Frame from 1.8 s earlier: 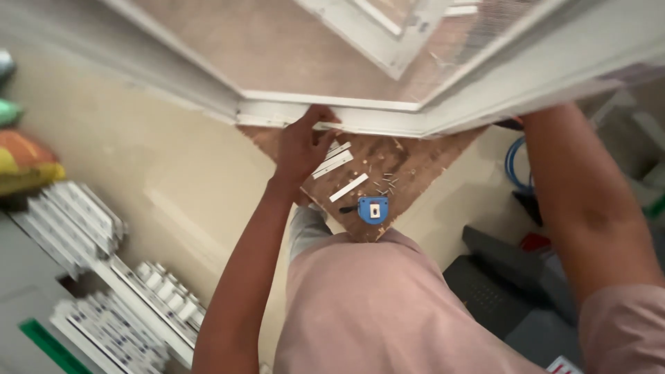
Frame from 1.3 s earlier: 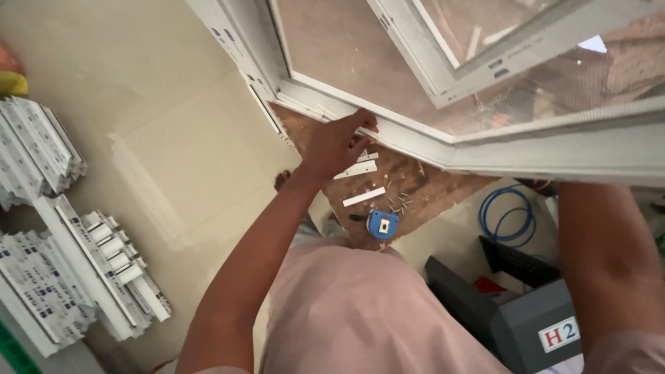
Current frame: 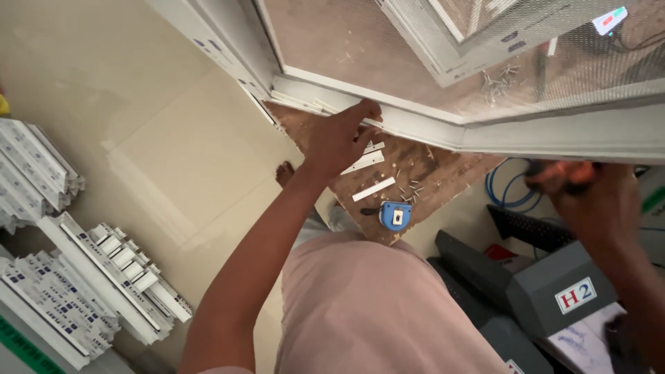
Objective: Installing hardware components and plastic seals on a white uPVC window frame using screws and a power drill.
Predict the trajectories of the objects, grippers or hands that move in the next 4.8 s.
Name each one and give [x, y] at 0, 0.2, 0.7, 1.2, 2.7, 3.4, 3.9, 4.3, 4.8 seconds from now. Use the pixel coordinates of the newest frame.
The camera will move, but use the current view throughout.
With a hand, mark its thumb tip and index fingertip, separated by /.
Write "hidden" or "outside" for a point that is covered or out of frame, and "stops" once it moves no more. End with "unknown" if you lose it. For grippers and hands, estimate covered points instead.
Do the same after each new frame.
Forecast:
orange and black cordless drill: [566, 177] [562, 225] [489, 260] [472, 162] [436, 123] stops
right hand: [550, 171]/[580, 159] [552, 253]/[601, 237] [487, 298]/[521, 254] [460, 191]/[485, 134] [430, 163]/[427, 118] [434, 164]/[433, 117] [433, 163]/[431, 115] [434, 163]/[435, 106] [435, 166]/[434, 115]

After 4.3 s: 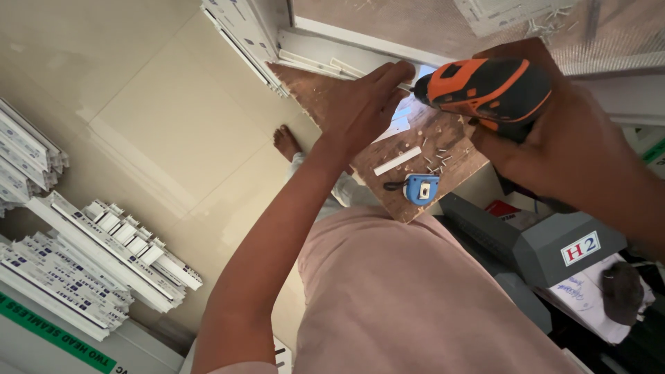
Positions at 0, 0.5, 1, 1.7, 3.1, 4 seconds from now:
orange and black cordless drill: [488, 91] [491, 91] [516, 93] [583, 210] hidden [569, 37]
white plastic strip 3: [403, 87] [405, 89] [415, 92] [417, 96] [435, 99] [431, 95]
left hand: [404, 94]/[410, 73] [404, 93]/[411, 72] [401, 95]/[414, 76] [394, 100]/[384, 72] [403, 92]/[388, 80] [392, 90]/[381, 77]
right hand: [482, 137]/[488, 66] [482, 141]/[483, 78] [511, 151]/[519, 71] [565, 236]/[583, 188] [568, 97]/[575, 76] [406, 102]/[419, 91]

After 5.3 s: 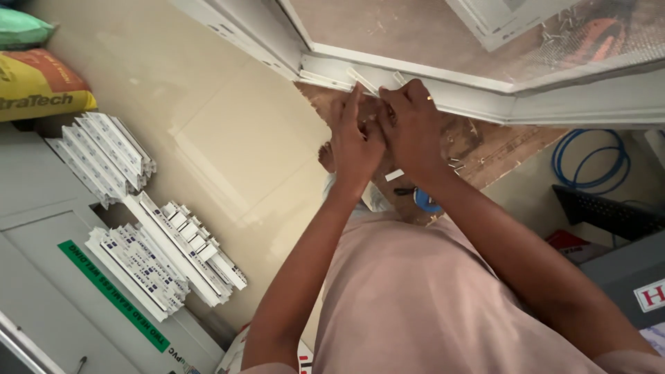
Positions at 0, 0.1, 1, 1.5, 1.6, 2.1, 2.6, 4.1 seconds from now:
white plastic strip 1: [320, 79] [320, 79] [323, 73] [339, 75] [339, 75] [339, 75] [338, 80] [339, 85]
white plastic strip 2: [363, 81] [366, 81] [377, 82] [377, 82] [377, 82] [377, 82] [377, 82] [380, 103]
white plastic strip 3: [401, 81] [414, 87] [414, 87] [414, 87] [414, 87] [414, 87] [428, 103] [422, 122]
left hand: [366, 122]/[359, 83] [362, 124]/[361, 81] [332, 118]/[318, 75] [330, 107]/[324, 82] [336, 114]/[329, 92] [392, 165]/[387, 150] [360, 115]/[364, 94] [356, 113]/[367, 98]
right hand: [381, 110]/[383, 92] [380, 110]/[382, 94] [351, 100]/[344, 86] [419, 109]/[424, 93] [460, 126]/[466, 113] [451, 169]/[452, 157] [423, 121]/[430, 95] [406, 118]/[392, 89]

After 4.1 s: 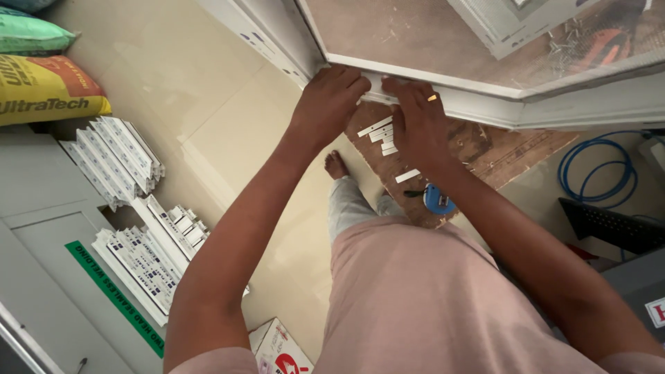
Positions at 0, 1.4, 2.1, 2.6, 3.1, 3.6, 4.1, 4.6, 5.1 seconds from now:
white plastic strip 3: [410, 100] [416, 104] [392, 97] stops
white plastic strip 4: [407, 176] [407, 176] [420, 165] [420, 158] [434, 138] [446, 113] [454, 117] stops
left hand: [353, 105]/[364, 90] [357, 104]/[364, 86] [408, 176]/[410, 162] [417, 168]/[417, 145] [432, 151]/[423, 131] [438, 126]/[445, 95] [438, 120]/[446, 106] [440, 120]/[444, 109] [439, 118]/[441, 92]
right hand: [400, 108]/[387, 79] [422, 122]/[426, 91] [436, 169]/[433, 157] [441, 161]/[444, 148] [451, 163]/[452, 138] [467, 131]/[465, 100] [465, 133]/[464, 99] [497, 179]/[510, 159] [471, 156]/[483, 130]

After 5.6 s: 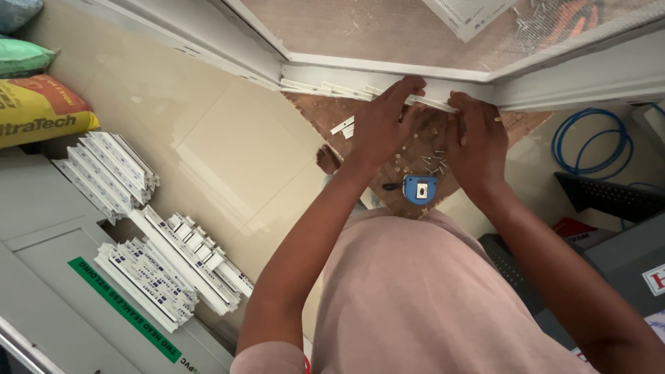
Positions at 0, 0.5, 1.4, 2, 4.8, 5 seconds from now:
right hand: [454, 117]/[454, 96] [455, 116]/[455, 97] [466, 154]/[464, 138] [460, 169]/[452, 156] unknown

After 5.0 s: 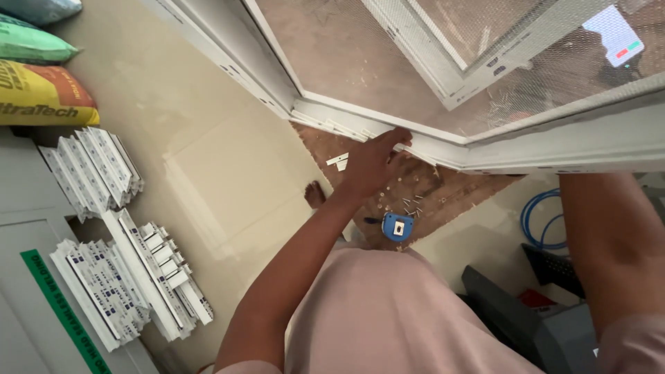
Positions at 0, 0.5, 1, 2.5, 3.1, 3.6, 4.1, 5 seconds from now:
orange and black cordless drill: hidden hidden hidden [535, 277] [515, 255] [494, 197] [483, 183] [472, 173]

